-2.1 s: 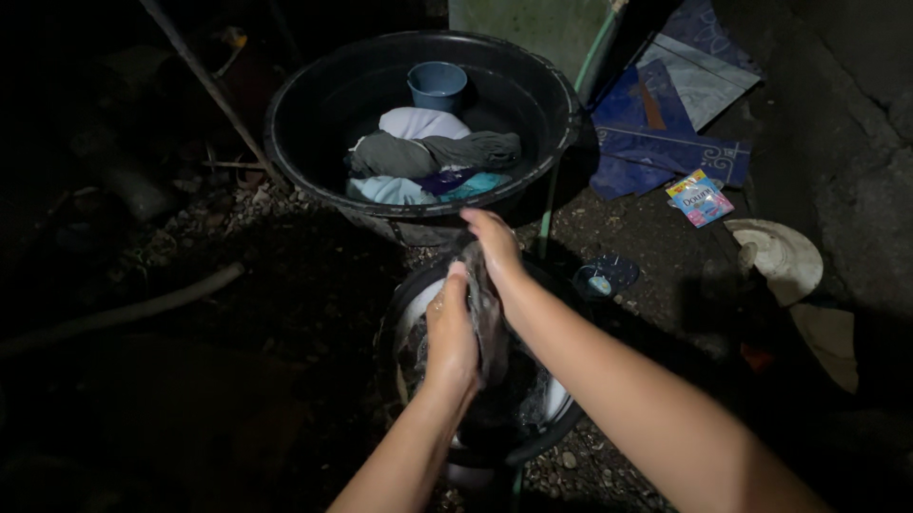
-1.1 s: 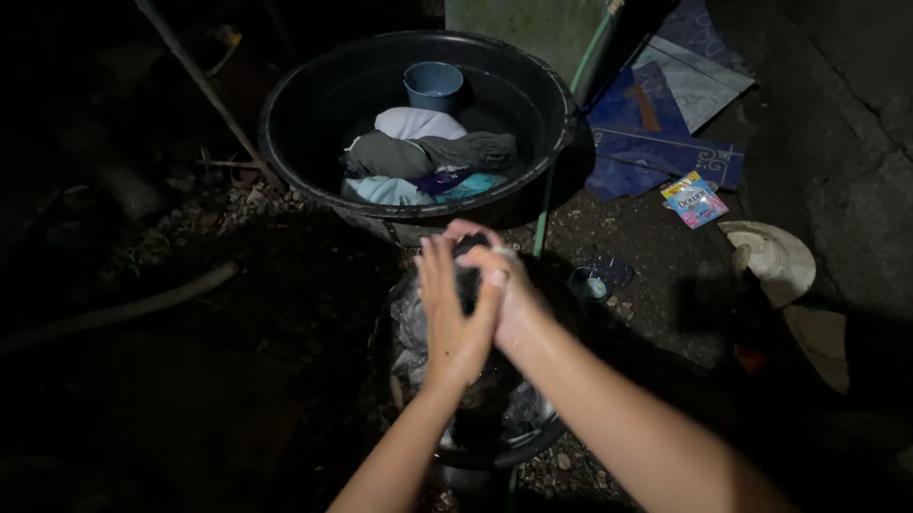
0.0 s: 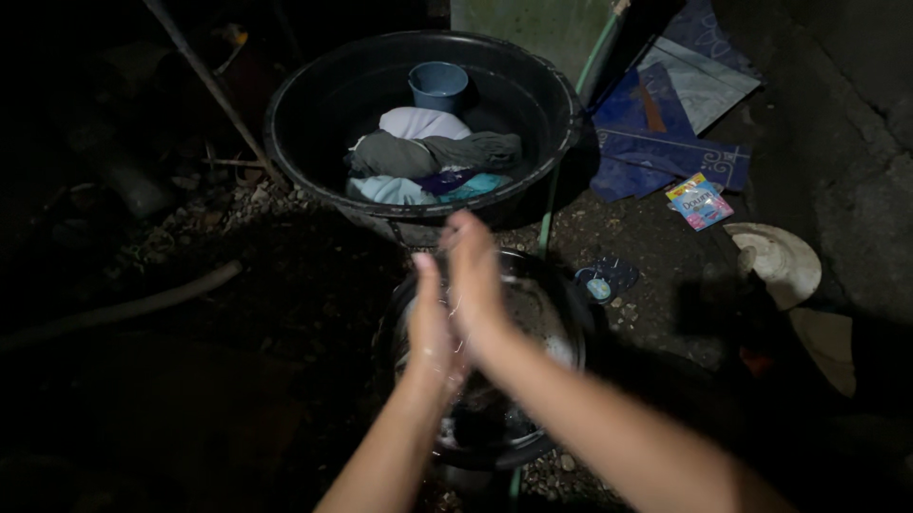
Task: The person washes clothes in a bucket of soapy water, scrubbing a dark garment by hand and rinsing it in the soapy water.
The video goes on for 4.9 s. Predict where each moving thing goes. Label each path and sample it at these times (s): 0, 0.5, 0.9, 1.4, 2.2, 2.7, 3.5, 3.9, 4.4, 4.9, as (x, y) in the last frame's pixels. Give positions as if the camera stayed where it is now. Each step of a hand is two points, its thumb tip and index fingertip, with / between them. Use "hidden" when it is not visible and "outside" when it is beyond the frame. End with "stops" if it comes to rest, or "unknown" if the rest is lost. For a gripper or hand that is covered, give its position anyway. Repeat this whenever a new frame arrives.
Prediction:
dark gray garment: (471, 399) (454, 280) (409, 245) (408, 293) (437, 296) (433, 277) (490, 343) (466, 297) (466, 319) (468, 335)
white soap bar: hidden hidden hidden (433, 353) (486, 280) (511, 329) (516, 257) hidden hidden hidden
left hand: (418, 269)/(464, 260) (395, 226)/(451, 209) (283, 212)/(357, 182) (406, 269)/(444, 256) (418, 260)/(447, 255) (357, 232)/(406, 207) (454, 282)/(477, 267) (386, 238)/(422, 193) (538, 352)/(498, 363) (447, 302)/(488, 301)
right hand: (466, 229)/(456, 251) (489, 238)/(449, 248) (490, 275)/(480, 268) (399, 370)/(394, 325) (471, 311)/(453, 272) (485, 331)/(481, 313) (482, 271)/(481, 248) (497, 321)/(478, 308) (507, 285)/(471, 283) (491, 259)/(480, 262)

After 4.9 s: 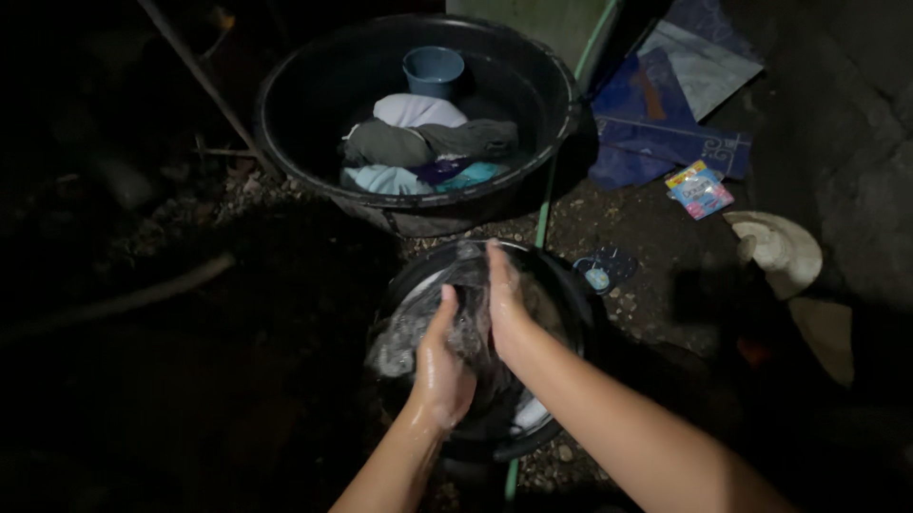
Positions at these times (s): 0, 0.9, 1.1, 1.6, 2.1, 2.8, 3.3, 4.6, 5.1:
dark gray garment: (464, 325) (448, 314) (444, 313) (459, 316) (485, 335) (467, 306) (513, 292) (456, 352) (446, 355)
white soap bar: hidden hidden hidden (590, 281) (596, 285) (588, 282) (580, 279) (539, 295) (537, 405)
left hand: (442, 291)/(484, 290) (409, 235)/(458, 239) (384, 219)/(435, 220) (400, 262)/(422, 255) (429, 356)/(380, 331) (436, 219)/(471, 250) (513, 338)/(446, 242) (397, 325)/(419, 327) (379, 350)/(413, 349)
right hand: (487, 247)/(476, 250) (495, 314)/(484, 294) (498, 359)/(486, 327) (577, 268)/(571, 256) (580, 260)/(572, 253) (501, 349)/(504, 292) (569, 250)/(539, 211) (525, 259)/(523, 250) (513, 375)/(513, 404)

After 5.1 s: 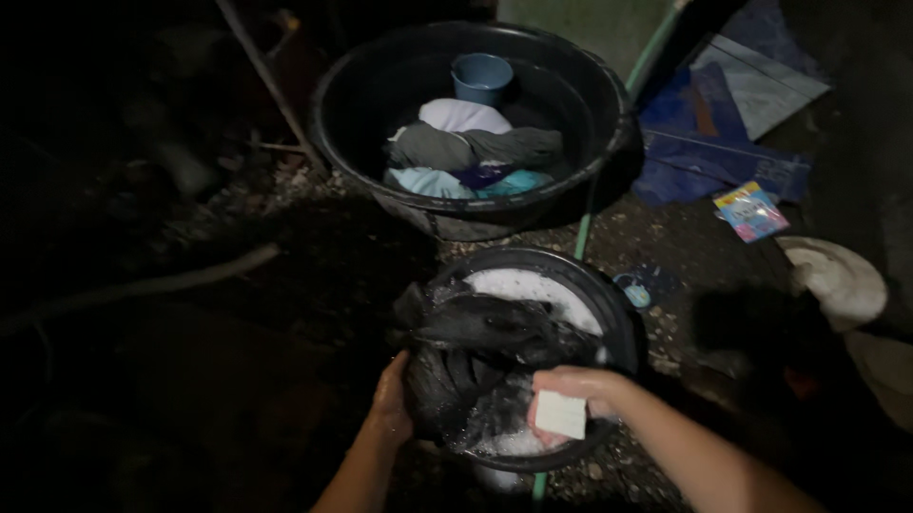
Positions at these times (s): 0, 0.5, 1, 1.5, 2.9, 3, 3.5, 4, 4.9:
dark gray garment: (471, 356) (475, 354) (504, 376) (500, 350) (531, 245) (537, 221) (531, 291) (525, 311) (538, 337)
white soap bar: (561, 415) (526, 340) (486, 252) hidden hidden hidden hidden hidden hidden
left hand: (406, 346)/(439, 348) (411, 349)/(442, 355) (479, 282)/(508, 278) (460, 238)/(490, 240) (506, 205)/(553, 212) (490, 176)/(555, 180) (487, 232)/(490, 243) (497, 247)/(525, 247) (518, 254)/(512, 266)
right hand: (537, 383)/(535, 412) (519, 381)/(525, 383) (481, 257)/(478, 241) (474, 223)/(488, 213) (541, 274)/(515, 265) (554, 283)/(539, 264) (562, 213)/(551, 207) (546, 227)/(535, 221) (579, 217)/(553, 220)

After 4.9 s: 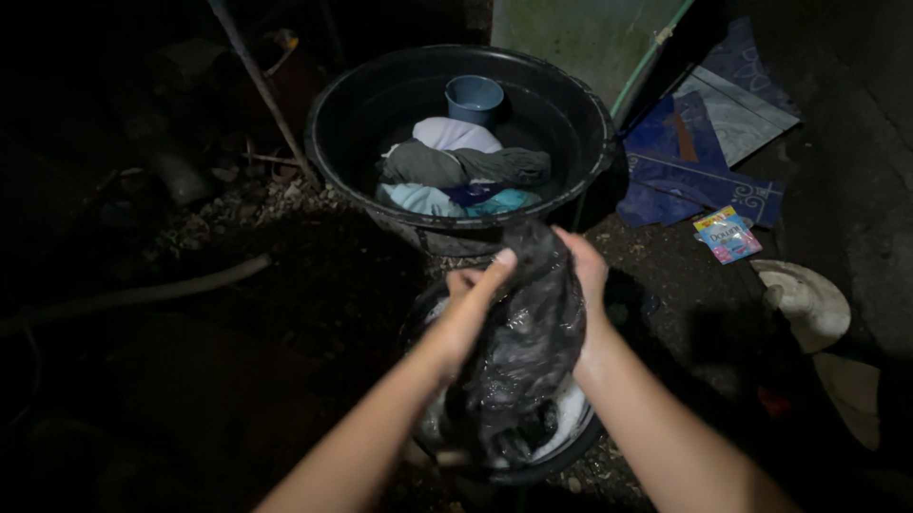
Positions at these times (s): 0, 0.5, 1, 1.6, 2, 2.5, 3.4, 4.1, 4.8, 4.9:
dark gray garment: (521, 342) (500, 394) (505, 343) (521, 285) (499, 308) (482, 376) (495, 357) (497, 288) (472, 406) (430, 355)
white soap bar: hidden (494, 286) (421, 307) hidden hidden hidden (485, 264) (479, 278) (470, 301) (449, 350)
left hand: (504, 263)/(498, 274) (478, 276)/(498, 274) (450, 284)/(483, 274) (510, 192)/(546, 182) (470, 235)/(456, 226) (443, 274)/(462, 273) (470, 253)/(487, 255) (455, 165)/(507, 179) (446, 231)/(459, 242) (448, 256)/(458, 270)
right hand: (561, 230)/(537, 232) (474, 273)/(481, 255) (404, 311)/(397, 297) (532, 292)/(509, 282) (531, 223)/(513, 195) (441, 256)/(439, 246) (487, 227)/(467, 226) (527, 229)/(497, 231) (434, 293)/(461, 260) (411, 347)/(433, 315)

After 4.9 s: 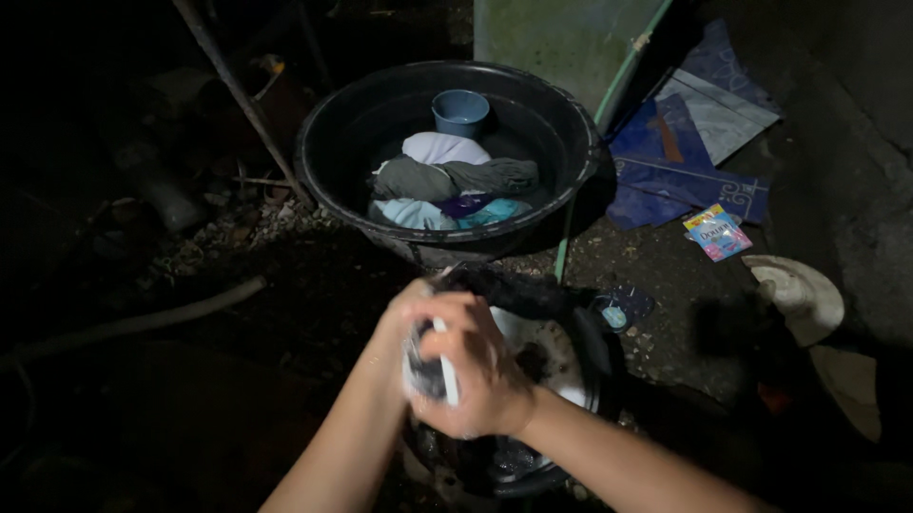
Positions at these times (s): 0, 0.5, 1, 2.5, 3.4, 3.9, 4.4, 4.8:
dark gray garment: (431, 373) (489, 422) (548, 320) (525, 399) (512, 375) (487, 470) (493, 446) (499, 403)
white soap bar: (448, 368) (468, 278) (522, 259) hidden hidden hidden hidden hidden
left hand: (446, 274)/(456, 286) (449, 287)/(475, 294) (542, 275)/(526, 300) (459, 327)/(479, 328) (460, 298)/(471, 298) (456, 274)/(479, 298) (455, 281)/(475, 285) (468, 274)/(496, 281)
right hand: (411, 366)/(431, 333) (466, 302)/(447, 294) (551, 237)/(533, 228) (468, 347)/(452, 323) (545, 286)/(540, 287) (403, 368)/(443, 366) (443, 277)/(468, 302) (486, 229)/(482, 265)

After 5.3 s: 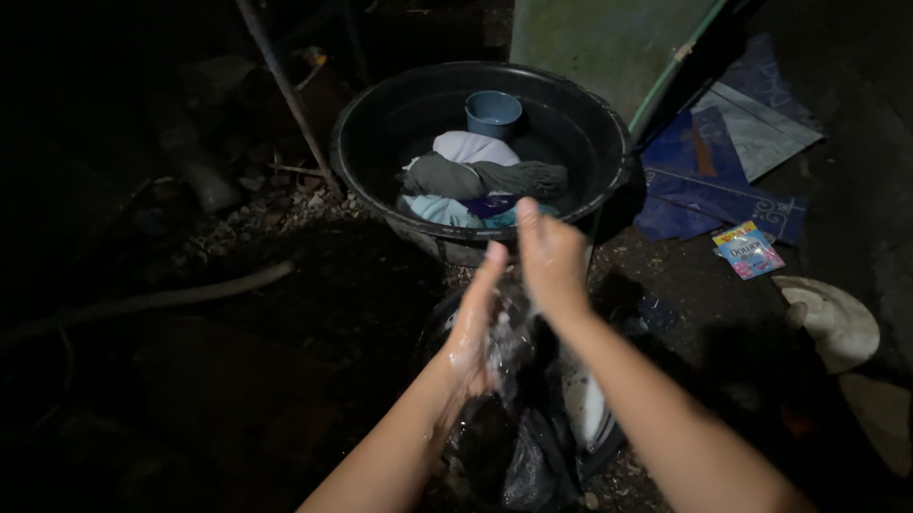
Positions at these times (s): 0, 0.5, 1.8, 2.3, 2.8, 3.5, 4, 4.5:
dark gray garment: (514, 392) (496, 393) (511, 423) (509, 397) (477, 296) (497, 346) (506, 349) (526, 291)
left hand: (496, 264)/(533, 285) (479, 263)/(501, 274) (477, 259)/(508, 272) (478, 260)/(490, 281) (411, 168)/(436, 185) (461, 264)/(480, 263) (505, 251)/(508, 252) (422, 224)/(457, 230)
right hand: (515, 210)/(520, 247) (498, 321)/(489, 268) (471, 267)/(487, 275) (487, 243)/(500, 275) (487, 343)/(491, 306) (379, 382)/(406, 369) (528, 292)/(521, 255) (569, 243)/(545, 233)

